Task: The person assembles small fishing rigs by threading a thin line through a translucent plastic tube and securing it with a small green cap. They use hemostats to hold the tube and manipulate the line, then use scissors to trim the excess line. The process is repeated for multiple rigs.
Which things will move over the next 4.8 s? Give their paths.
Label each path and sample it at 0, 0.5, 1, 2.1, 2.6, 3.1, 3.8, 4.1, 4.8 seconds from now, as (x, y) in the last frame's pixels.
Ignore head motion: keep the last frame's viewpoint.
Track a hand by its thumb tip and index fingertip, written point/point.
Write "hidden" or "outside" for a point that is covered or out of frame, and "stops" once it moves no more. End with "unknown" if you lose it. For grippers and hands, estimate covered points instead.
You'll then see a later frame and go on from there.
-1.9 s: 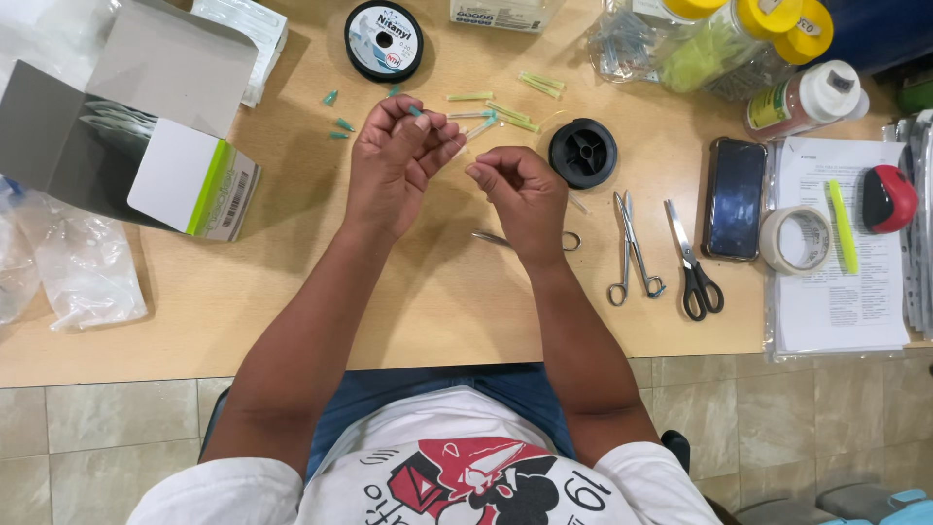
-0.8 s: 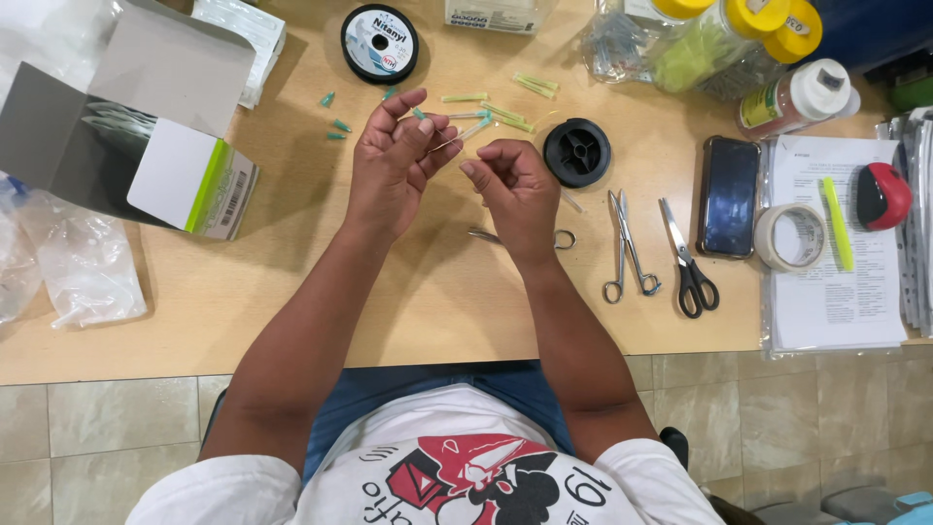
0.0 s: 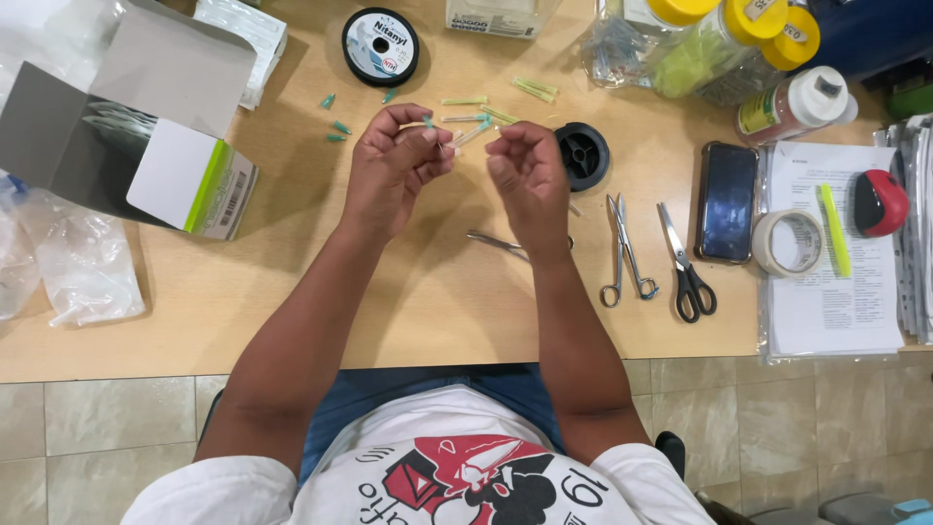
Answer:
green needle hub: (427, 122) (485, 172) (472, 159) (486, 177) (488, 180) (487, 181) (485, 183) (485, 180) (475, 168)
thin nylon line: (474, 149) (487, 159) (514, 150) (543, 148) (502, 155) (492, 166) (481, 249) (545, 254) (522, 203)
left hand: (432, 131)/(424, 115) (478, 186)/(486, 165) (472, 172)/(473, 152) (484, 189)/(487, 170) (487, 192)/(490, 174) (486, 193)/(491, 175) (486, 191)/(488, 173) (485, 193)/(489, 175) (473, 180)/(477, 161)
right hand: (492, 155)/(510, 130) (489, 152)/(491, 143) (575, 114)/(587, 105) (630, 115)/(627, 109) (500, 150)/(505, 141) (489, 161)/(497, 151) (477, 167)/(480, 152) (521, 138)/(525, 131) (583, 116)/(570, 115)

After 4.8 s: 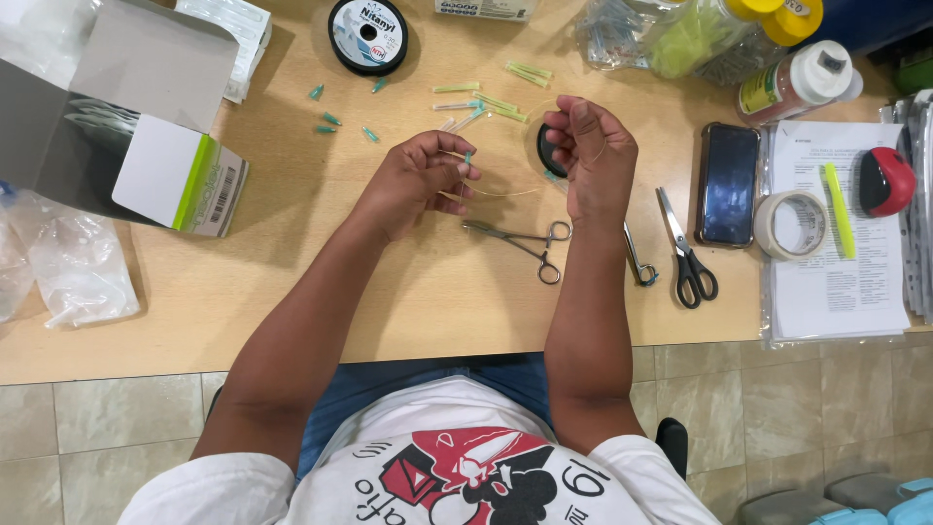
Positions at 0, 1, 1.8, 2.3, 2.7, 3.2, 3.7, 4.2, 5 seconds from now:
green needle hub: (468, 157) (458, 146) (434, 124) (421, 115) (454, 142) (480, 163) (479, 163) (478, 162) (474, 157)
thin nylon line: (518, 193) (502, 171) (447, 176) (485, 147) (479, 135) (483, 152) stops
left hand: (467, 169)/(470, 151) (458, 158)/(459, 143) (436, 135)/(435, 119) (422, 125)/(419, 108) (453, 153)/(454, 133) (479, 176)/(483, 159) (479, 175)/(481, 159) (476, 174)/(479, 157) (473, 169)/(477, 153)
right hand: (577, 102)/(564, 100) (581, 138)/(615, 85) (450, 214)/(449, 154) (557, 113)/(545, 104) (496, 136)/(495, 116) (486, 146)/(483, 134) (488, 140)/(484, 135) (496, 134)/(487, 135) (480, 146)/(483, 142)

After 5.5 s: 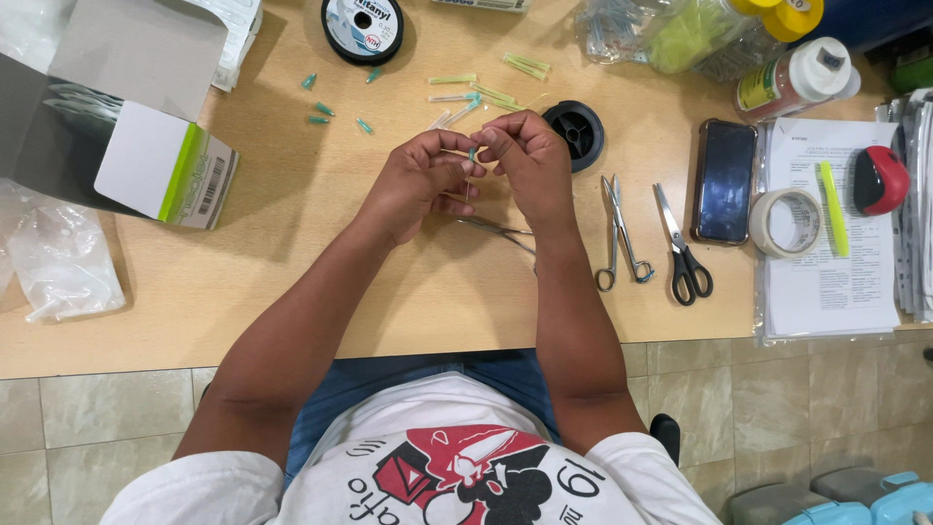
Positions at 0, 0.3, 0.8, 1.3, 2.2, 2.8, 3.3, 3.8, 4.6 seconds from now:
green needle hub: (472, 153) (473, 154) (475, 156) (474, 156) (474, 157) (425, 113) (438, 123) hidden hidden
thin nylon line: (480, 141) (482, 141) (485, 141) (487, 140) (489, 141) (461, 137) (463, 143) (468, 146) (469, 122)
steel hemostat: (509, 233) (509, 233) (509, 233) (509, 233) (509, 233) (509, 233) (509, 233) (509, 233) (516, 253)
left hand: (471, 166)/(472, 148) (471, 165)/(473, 149) (474, 168)/(475, 151) (475, 168)/(476, 153) (476, 169)/(477, 151) (432, 122)/(426, 104) (447, 133)/(437, 117) (457, 146)/(456, 139) (444, 122)/(445, 116)
right hand: (485, 130)/(486, 130) (488, 127)/(491, 129) (495, 121)/(495, 126) (501, 118)/(502, 124) (505, 116)/(506, 119) (491, 132)/(478, 130) (464, 150)/(472, 133) (479, 154)/(483, 148) (535, 279)/(547, 239)

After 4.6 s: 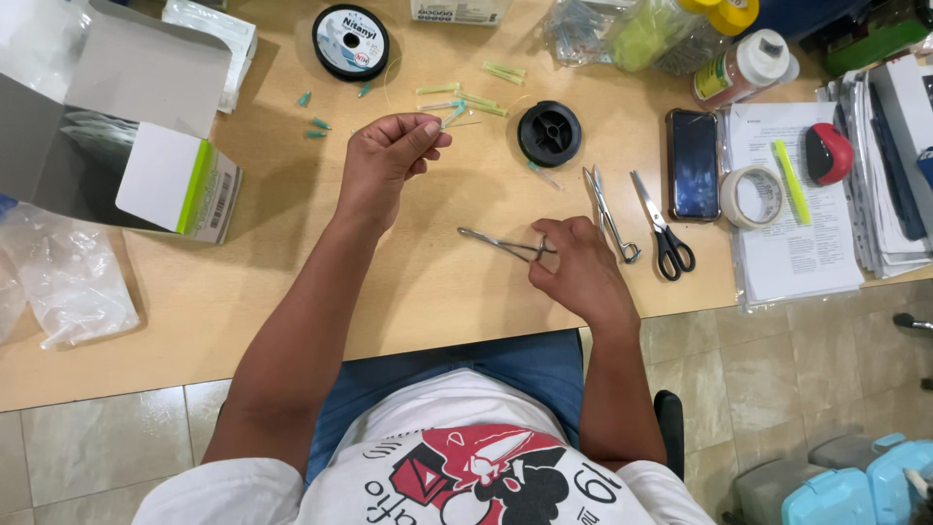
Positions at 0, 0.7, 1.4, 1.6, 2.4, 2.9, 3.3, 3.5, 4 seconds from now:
thin nylon line: (459, 125) (462, 127) (419, 109) (418, 111) (430, 119) (432, 121) (433, 121) (433, 122) (411, 122)
steel hemostat: (510, 246) (505, 242) (436, 170) (432, 161) (444, 162) (444, 161) (445, 162) stops
left hand: (436, 126)/(436, 121) (439, 127)/(440, 124) (403, 110)/(407, 109) (401, 111)/(406, 109) (423, 119)/(422, 120) (425, 121)/(426, 120) (425, 122)/(426, 121) (426, 122)/(427, 120) (424, 124)/(433, 124)
right hand: (531, 270)/(537, 231) (535, 277)/(538, 252) (421, 223)/(431, 208) (420, 214)/(429, 207) (428, 212)/(442, 206) (430, 210)/(444, 204) (430, 209)/(445, 207) (431, 209)/(446, 206) (436, 223)/(446, 222)

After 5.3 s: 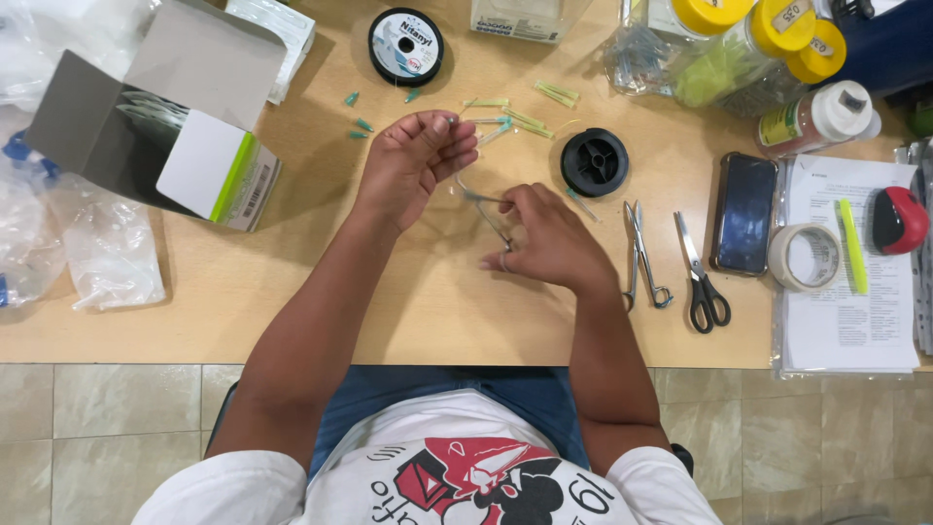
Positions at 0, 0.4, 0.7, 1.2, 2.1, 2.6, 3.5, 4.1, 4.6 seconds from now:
thin nylon line: (459, 117) (463, 121) (469, 122) (485, 144) (510, 119) (507, 137) (508, 130) (514, 152) hidden
steel hemostat: (485, 214) (472, 255) stops
left hand: (443, 120)/(453, 118) (447, 123)/(455, 121) (454, 125)/(461, 124) (471, 140)/(479, 143) (421, 107)/(432, 109) (477, 143)/(467, 162) (434, 108)/(439, 117) (418, 116)/(402, 93) (480, 166)/(481, 177)
right hand: (484, 265)/(504, 209) (502, 304)/(496, 232) (493, 291)/(509, 272) (476, 163)/(496, 130) (623, 135)/(618, 141) (529, 140)/(536, 143) (555, 128)/(560, 134) (520, 151)/(529, 159) (494, 157)/(506, 176)

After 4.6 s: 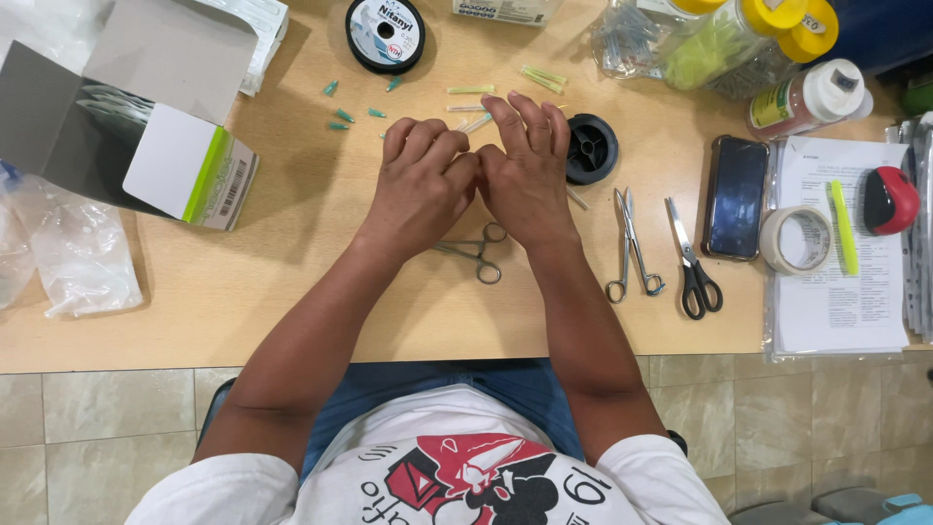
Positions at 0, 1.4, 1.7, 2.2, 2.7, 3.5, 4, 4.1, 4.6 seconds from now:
thin nylon line: hidden (462, 141) (447, 129) (463, 132) (464, 139) (464, 139) (463, 138) (463, 146) (498, 187)
steel hemostat: (461, 251) (461, 251) (461, 251) (461, 251) (444, 259) (513, 230) (471, 162) (503, 162) (576, 132)
left hand: (464, 157)/(465, 168) (447, 134)/(444, 133) (437, 125)/(435, 125) (455, 135)/(447, 136) (457, 141)/(457, 140) (458, 141)/(451, 144) (458, 144)/(458, 143) (459, 145)/(458, 146) (492, 201)/(490, 197)
right hand: (478, 146)/(492, 166) (478, 150)/(477, 146) (479, 230)/(471, 209) (511, 266)/(494, 236) (481, 286)/(472, 241) (478, 295)/(493, 255) (499, 232)/(455, 219) (477, 235)/(478, 209) (503, 171)/(537, 166)

